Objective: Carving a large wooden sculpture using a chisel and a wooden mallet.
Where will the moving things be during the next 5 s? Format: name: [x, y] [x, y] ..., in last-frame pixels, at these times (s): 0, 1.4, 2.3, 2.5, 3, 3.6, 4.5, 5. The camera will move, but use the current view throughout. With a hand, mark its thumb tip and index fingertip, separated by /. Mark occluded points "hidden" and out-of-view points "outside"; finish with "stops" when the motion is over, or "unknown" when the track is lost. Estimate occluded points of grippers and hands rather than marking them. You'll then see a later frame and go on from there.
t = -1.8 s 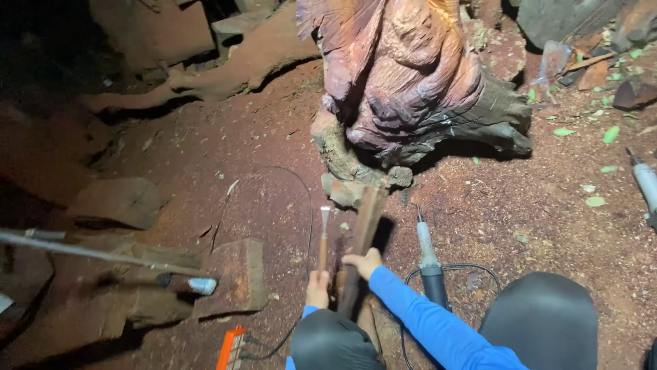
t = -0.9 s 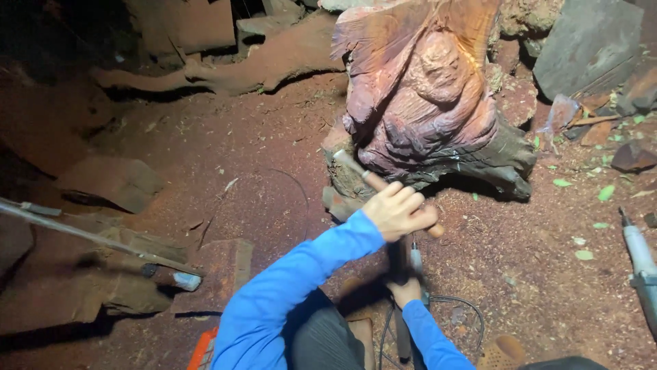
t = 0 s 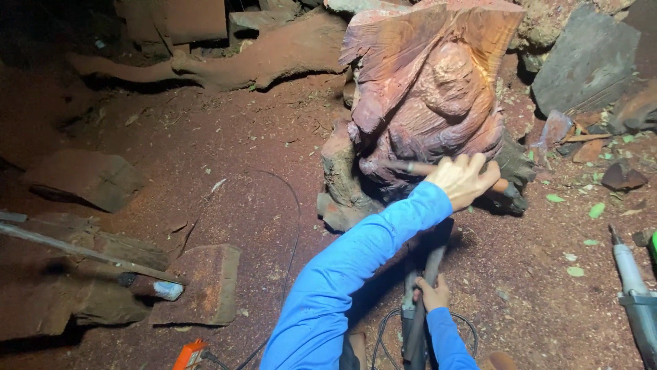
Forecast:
wood-handled chisel: [439, 173] [430, 160] [429, 167] [427, 167] [420, 166] [443, 161] [431, 159] [414, 172]
long wooden mallet: [427, 288] [474, 240] [463, 254] [457, 246] [458, 242] [461, 249] [459, 242] [451, 243]
left hand: [484, 175]/[489, 160] [470, 160]/[465, 165] [467, 171]/[461, 177] [464, 171]/[459, 177] [467, 173]/[454, 177] [479, 164]/[475, 170] [466, 158]/[462, 165] [451, 169]/[448, 173]
right hand: [419, 281]/[426, 277] [456, 231]/[465, 229] [447, 245]/[454, 242] [434, 243]/[436, 240] [430, 244]/[434, 239] [448, 239]/[455, 233] [438, 234]/[439, 239] [427, 243]/[434, 240]

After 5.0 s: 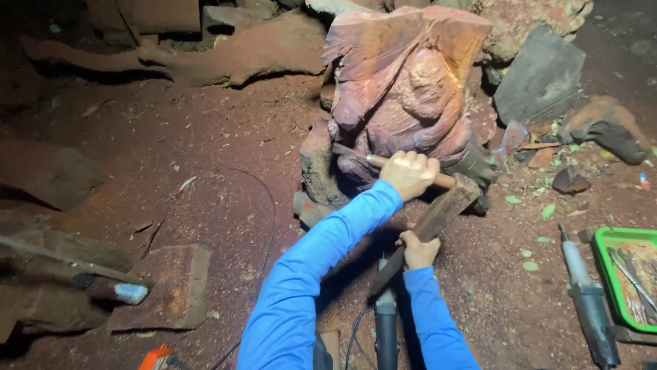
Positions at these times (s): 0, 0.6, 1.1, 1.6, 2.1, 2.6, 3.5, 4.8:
wood-handled chisel: [394, 165] [415, 146] [413, 144] [414, 160] [418, 150] [409, 152] [398, 168] [400, 163]
long wooden mallet: [424, 234] [444, 229] [460, 213] [446, 227] [455, 223] [453, 228] [425, 241] [436, 237]
left hand: [429, 163]/[425, 167] [446, 148]/[444, 152] [445, 141]/[443, 143] [453, 162]/[448, 167] [455, 148]/[450, 154] [452, 153]/[444, 157] [442, 184]/[433, 187] [438, 175]/[428, 175]
right hand: [402, 234]/[409, 232] [434, 211]/[447, 217] [440, 217]/[444, 210] [420, 222]/[443, 218] [432, 221]/[439, 221] [426, 221]/[431, 227] [416, 231]/[431, 221] [407, 234]/[417, 234]

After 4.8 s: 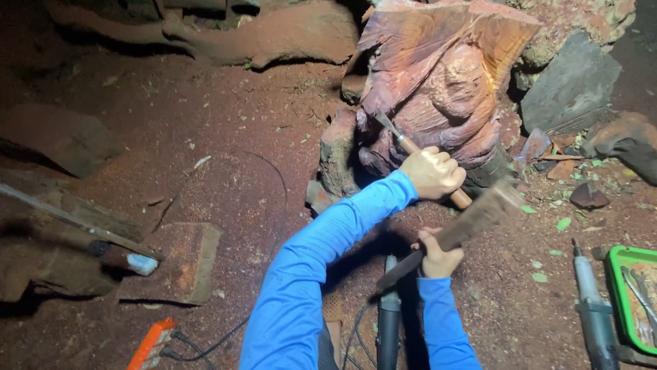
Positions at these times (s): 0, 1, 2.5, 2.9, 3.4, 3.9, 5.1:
wood-handled chisel: [423, 159] [416, 165] hidden [328, 209] [320, 204] [381, 187] [374, 172]
long wooden mallet: [450, 236] [460, 251] [376, 321] [372, 324] [372, 320] [376, 300] [401, 240]
left hand: [460, 174]/[450, 174] [456, 186]/[444, 184] outside [331, 224]/[343, 204] [326, 218]/[326, 198] [394, 197]/[396, 196] [384, 186]/[380, 183]
right hand: [421, 231]/[431, 232] [426, 227]/[431, 235] [355, 313]/[365, 301] [355, 327]/[369, 317] [356, 331]/[368, 312] [362, 295]/[383, 276] [409, 240]/[412, 230]

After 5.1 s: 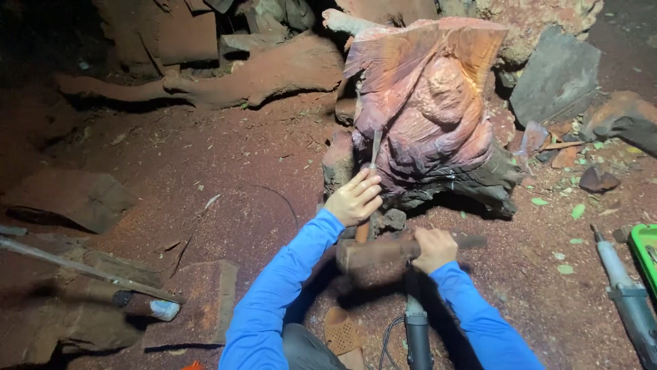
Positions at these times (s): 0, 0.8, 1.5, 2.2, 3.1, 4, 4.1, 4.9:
wood-handled chisel: [370, 186] [381, 183] [400, 182] [383, 186] [383, 179] [338, 164] [355, 151] [403, 266]
long wooden mallet: [409, 250] [403, 256] [426, 270] [408, 262] [419, 279] [427, 254] [428, 247] [427, 287]
left hand: [381, 197]/[377, 196] [397, 189]/[390, 190] [413, 187]/[408, 192] [398, 190]/[393, 190] [396, 181]/[394, 180] [342, 142]/[346, 122] [353, 158]/[347, 110] [400, 264]/[408, 260]
right hand: [417, 248]/[418, 238] [404, 252]/[412, 242] [412, 253]/[422, 242] [416, 262]/[418, 245] [406, 251]/[415, 245] [404, 261]/[416, 250] [400, 258]/[415, 248] [417, 271]/[417, 268]

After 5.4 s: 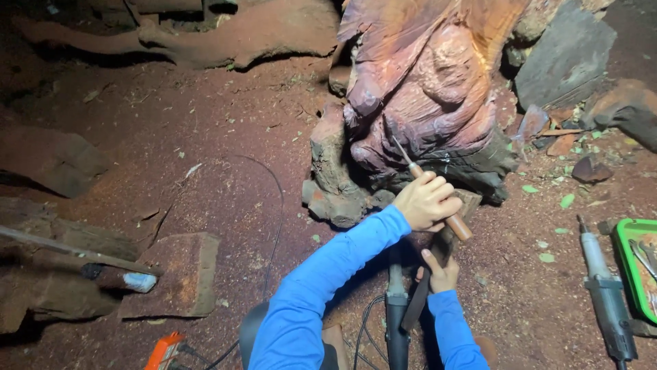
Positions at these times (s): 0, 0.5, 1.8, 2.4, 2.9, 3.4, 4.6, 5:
wood-handled chisel: [430, 189] [413, 182] [397, 180] [394, 226] [326, 226] [311, 230] [301, 234] [293, 236]
long wooden mallet: [439, 259] [462, 258] [434, 245] [445, 258] [452, 259] [442, 258] [465, 266] [507, 244]
left hand: [443, 220]/[451, 204] [436, 210]/[430, 200] [419, 197]/[408, 196] [419, 229]/[403, 223] [329, 235]/[325, 229] [313, 241]/[317, 229] [303, 246]/[311, 237] [295, 248]/[298, 236]
right hand: [427, 252]/[430, 258] [422, 258]/[436, 259] [439, 241]/[439, 227] [430, 241]/[442, 234] [456, 255]/[451, 256] [433, 270]/[441, 261] [448, 267]/[448, 273] [487, 246]/[487, 245]

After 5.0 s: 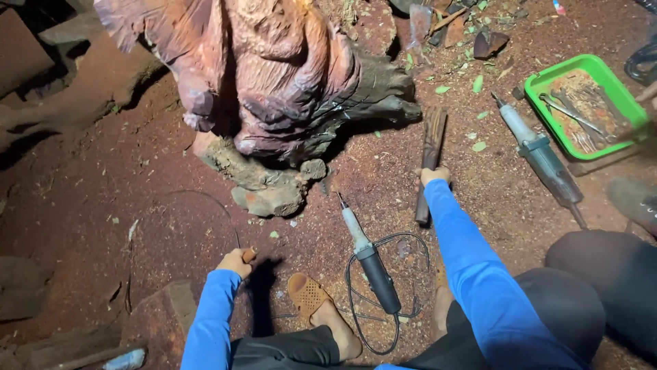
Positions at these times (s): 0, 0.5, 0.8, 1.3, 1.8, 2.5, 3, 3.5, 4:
wood-handled chisel: [244, 255] [253, 250] [245, 256] [242, 258] [238, 266] [232, 278] [241, 270] [236, 267] [227, 276]
long wooden mallet: [430, 166] [418, 206] [421, 168] [413, 177] [418, 184] [406, 193] stops
left hand: [250, 265]/[251, 252] [261, 258]/[263, 248] [252, 266]/[254, 254] [249, 268]/[250, 254] [245, 276]/[246, 262] [234, 296]/[230, 284] [243, 285]/[242, 270] [237, 281]/[239, 266] [227, 288]/[229, 272]
right hand: [423, 173]/[424, 171] [408, 212]/[421, 213] [405, 173]/[417, 174] [407, 181]/[414, 182] [415, 186]/[423, 186] [417, 144]/[428, 122] [465, 118]/[495, 76] [446, 138]/[435, 135] [422, 143]/[417, 113]

